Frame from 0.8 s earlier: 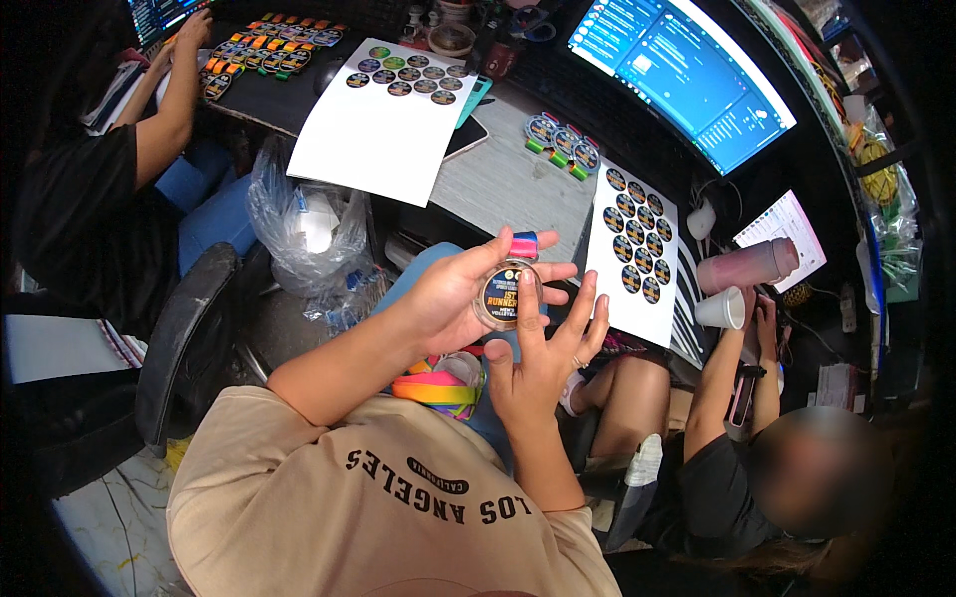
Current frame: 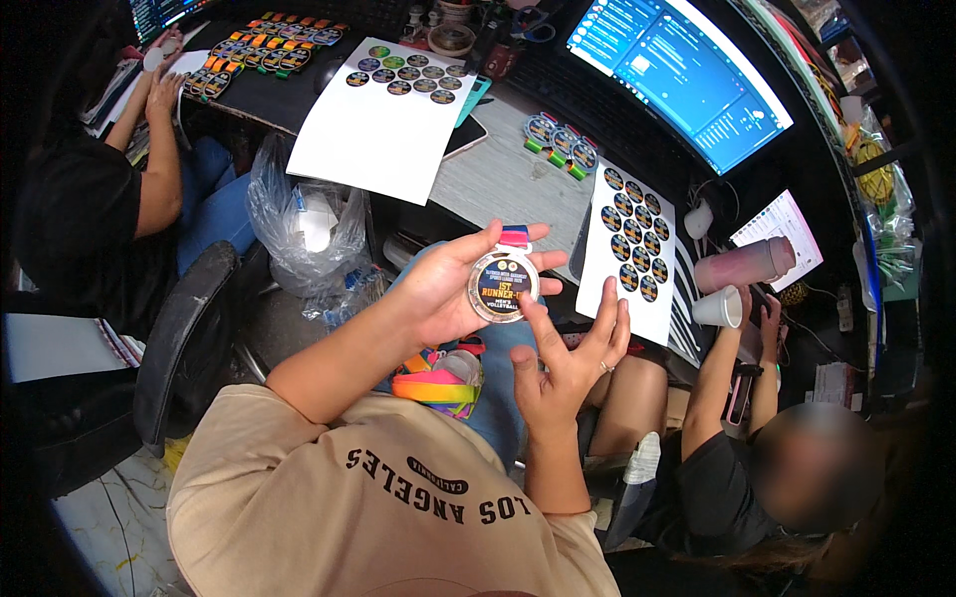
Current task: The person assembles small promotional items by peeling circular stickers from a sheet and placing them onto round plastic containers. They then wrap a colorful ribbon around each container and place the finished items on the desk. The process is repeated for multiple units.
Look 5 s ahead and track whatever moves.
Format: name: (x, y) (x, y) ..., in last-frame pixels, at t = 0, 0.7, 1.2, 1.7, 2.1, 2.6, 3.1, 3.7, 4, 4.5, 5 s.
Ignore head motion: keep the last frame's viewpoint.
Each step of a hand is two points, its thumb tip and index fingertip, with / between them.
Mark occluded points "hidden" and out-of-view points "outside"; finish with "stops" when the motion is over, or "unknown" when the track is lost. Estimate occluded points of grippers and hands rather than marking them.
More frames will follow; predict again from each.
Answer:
round medal with rainbow ribbon: (503, 285) (511, 290) (512, 289) (513, 291) (519, 296) (512, 326) (525, 371) (624, 384) (637, 377) (599, 342) (600, 345)
left hand: (492, 217)/(545, 230) (499, 219)/(552, 231) (498, 217)/(554, 229) (499, 220)/(554, 231) (507, 225)/(558, 239) (515, 244)/(564, 310) (495, 387)/(518, 398) (582, 397)/(582, 415) (616, 382)/(608, 412) (590, 342)/(588, 378) (578, 341)/(570, 373)
right hand: (508, 339)/(526, 297) (501, 354)/(523, 319) (498, 350)/(524, 318) (497, 355)/(520, 321) (471, 346)/(494, 297) (612, 322)/(535, 299) (649, 282)/(619, 308) (801, 302)/(781, 296) (753, 423)/(781, 322) (663, 346)/(674, 339) (654, 348)/(655, 361)

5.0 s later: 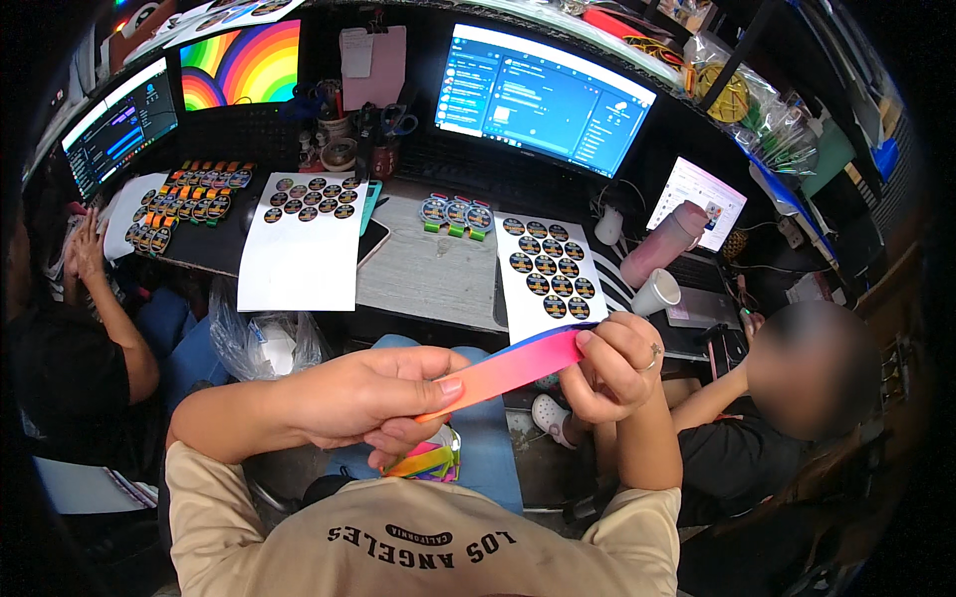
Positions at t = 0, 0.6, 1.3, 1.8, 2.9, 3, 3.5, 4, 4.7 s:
round medal with rainbow ribbon: (500, 372) (500, 363) (484, 359) (481, 362) (480, 367) (476, 371) (463, 402) (460, 396) (444, 391)
white sheet of dark round stickers: (550, 275) (550, 275) (550, 275) (550, 275) (550, 275) (550, 275) (552, 282) (566, 290) (569, 292)
left hand: (463, 374)/(482, 402) (467, 369)/(485, 397) (458, 357)/(472, 386) (456, 357)/(464, 388) (464, 363)/(471, 391) (464, 365)/(469, 394) (468, 384)/(465, 409) (467, 384)/(466, 411) (451, 379)/(451, 407)
right hand: (564, 357)/(560, 367) (564, 343)/(563, 335) (552, 345)/(552, 335) (551, 335)/(557, 338) (521, 355)/(525, 343) (514, 358)/(514, 346) (526, 312)/(537, 286) (504, 264)/(516, 250) (484, 228)/(498, 225)

